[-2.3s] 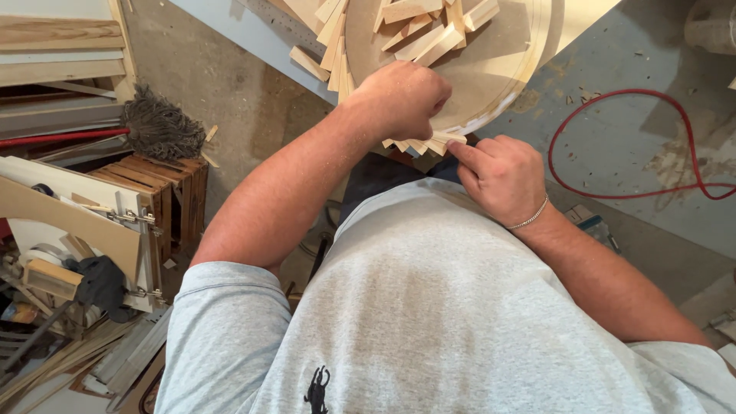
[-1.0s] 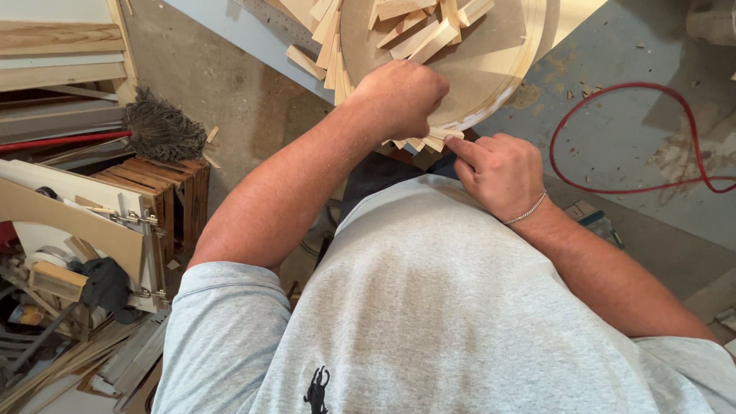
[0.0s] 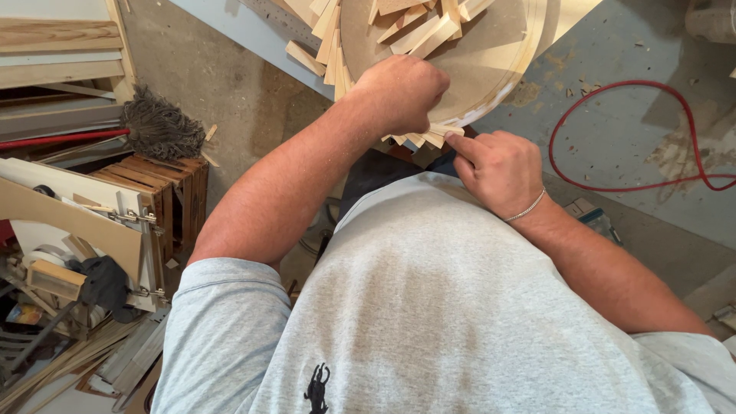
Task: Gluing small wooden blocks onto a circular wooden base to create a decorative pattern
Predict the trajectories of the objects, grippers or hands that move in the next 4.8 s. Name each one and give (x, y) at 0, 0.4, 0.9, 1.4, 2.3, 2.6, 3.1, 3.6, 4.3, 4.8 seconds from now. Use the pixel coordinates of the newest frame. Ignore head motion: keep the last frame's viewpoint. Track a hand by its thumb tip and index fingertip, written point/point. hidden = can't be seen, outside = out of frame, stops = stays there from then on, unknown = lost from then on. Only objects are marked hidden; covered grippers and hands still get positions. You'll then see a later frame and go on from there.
right hand: (466, 150)/(450, 141) (461, 141)/(460, 130) (460, 140)/(460, 136) (459, 138)/(459, 136) (459, 139)/(459, 136) (460, 140)/(459, 137) (472, 138)/(469, 131) (470, 137)/(468, 137) stops

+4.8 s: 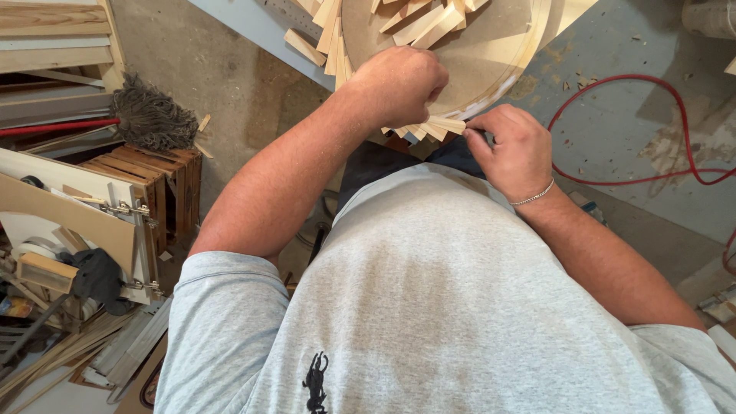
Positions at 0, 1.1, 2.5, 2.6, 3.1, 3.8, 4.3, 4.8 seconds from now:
small pale wooden block: (439, 26) (439, 26) (439, 26) (439, 26) (439, 26) (439, 26) (428, 34) (477, 114)
left hand: (411, 100)/(423, 101) (422, 153)/(423, 134) (429, 153)/(431, 123) (428, 152)/(430, 122) (427, 152)/(430, 123) (411, 202)/(411, 189) (420, 287)/(425, 296) (462, 121)/(462, 111)
right hand: (471, 130)/(471, 131) (459, 129)/(463, 133) (458, 127)/(465, 135) (460, 127)/(465, 135) (462, 126)/(468, 138) (485, 110)/(492, 105) (461, 8)/(451, 15) (492, 111)/(495, 116)

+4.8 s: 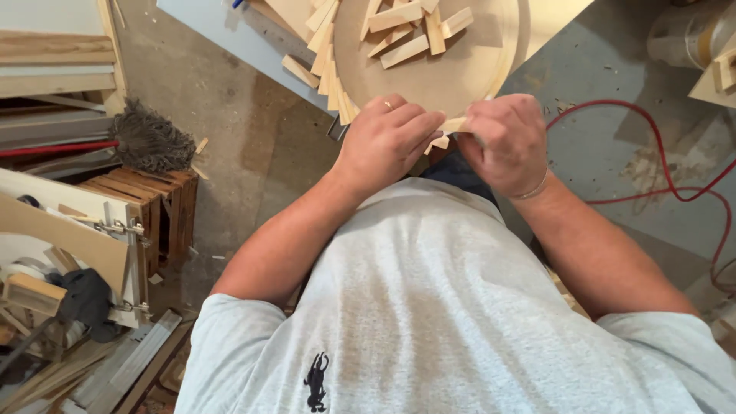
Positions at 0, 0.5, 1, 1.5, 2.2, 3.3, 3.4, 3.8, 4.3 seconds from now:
small pale wooden block: (454, 124) (464, 133) (447, 136) stops
left hand: (439, 128)/(440, 120) (468, 141)/(463, 118) (428, 120)/(427, 119) (420, 116)/(425, 129) (421, 123)/(424, 130) (424, 112)/(425, 125) (425, 112)/(424, 125) (422, 122)/(424, 127) (424, 126)/(423, 129)
right hand: (466, 120)/(468, 123) (482, 134)/(478, 139) (465, 136)/(463, 142) stops

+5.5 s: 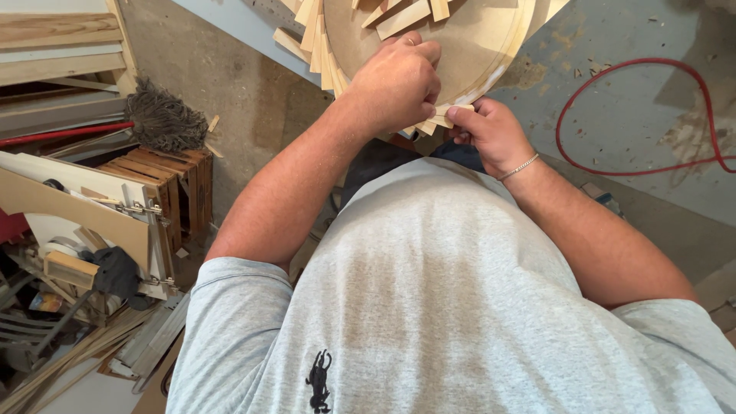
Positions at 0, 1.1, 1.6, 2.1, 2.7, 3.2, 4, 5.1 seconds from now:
small pale wooden block: (404, 18) (404, 18) (404, 18) (404, 18) (404, 18) (404, 18) (398, 20) (488, 94)
left hand: (421, 100)/(420, 107) (423, 102)/(425, 98) (423, 102)/(426, 97) (423, 102)/(426, 96) (421, 101)/(426, 96) (286, 36)/(282, 70) (342, 137)/(338, 147) (495, 91)/(501, 77)
right hand: (449, 111)/(451, 115) (449, 112)/(453, 117) (450, 110)/(452, 116) (448, 111)/(449, 115) (455, 109)/(452, 115) (600, 74)/(593, 79) (419, 41)/(413, 10) (516, 92)/(513, 100)

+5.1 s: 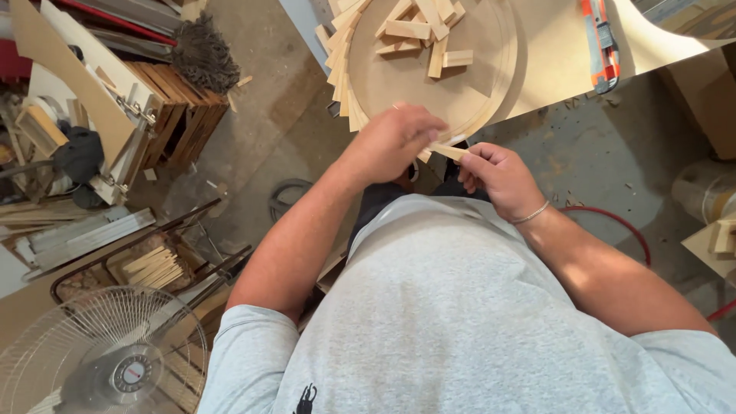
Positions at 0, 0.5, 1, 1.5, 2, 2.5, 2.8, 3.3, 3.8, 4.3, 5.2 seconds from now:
small pale wooden block: (450, 152) (437, 147) (432, 148) stops
left hand: (434, 134)/(444, 128) (412, 125)/(410, 123) (411, 127)/(403, 122) (396, 130)/(401, 123) (393, 130)/(401, 124) (394, 129)/(403, 125) (394, 128)/(404, 126) (394, 127)/(404, 125) (394, 116)/(404, 122) (395, 128)/(405, 124) (395, 126)/(406, 122)
right hand: (464, 156)/(461, 161) (450, 152)/(449, 159) (444, 152)/(445, 163) (441, 154)/(444, 165) (442, 152)/(439, 164) (434, 150)/(434, 159) (433, 148)/(433, 160) (433, 148)/(433, 160) (435, 147)/(442, 160) (432, 147)/(435, 159) (432, 147)/(434, 156)

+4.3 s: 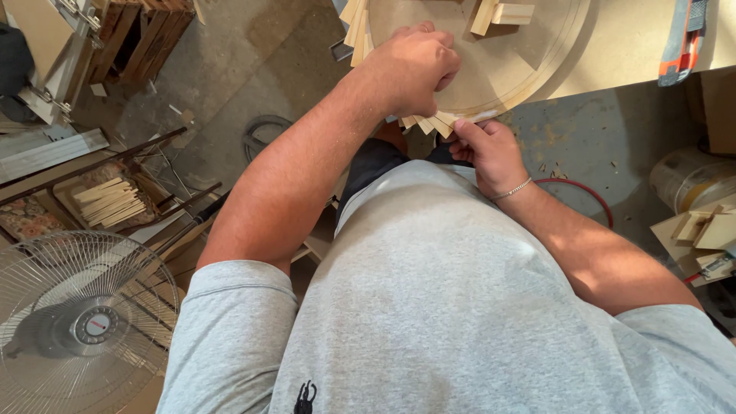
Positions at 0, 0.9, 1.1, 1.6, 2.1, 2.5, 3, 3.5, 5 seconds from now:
left hand: (418, 94)/(432, 90) (419, 91)/(434, 88) (418, 90)/(434, 88) (419, 90)/(432, 88) (421, 93)/(434, 89) (429, 84)/(443, 73) (389, 136)/(381, 132) (426, 158)/(426, 129) (424, 160)/(431, 130)
right hand: (458, 122)/(458, 135) (456, 121)/(456, 132) (455, 121)/(454, 134) (456, 122)/(451, 134) (456, 122)/(449, 135) (480, 117)/(479, 141) (458, 133)/(458, 113) (453, 142)/(453, 115) (464, 143)/(456, 119)

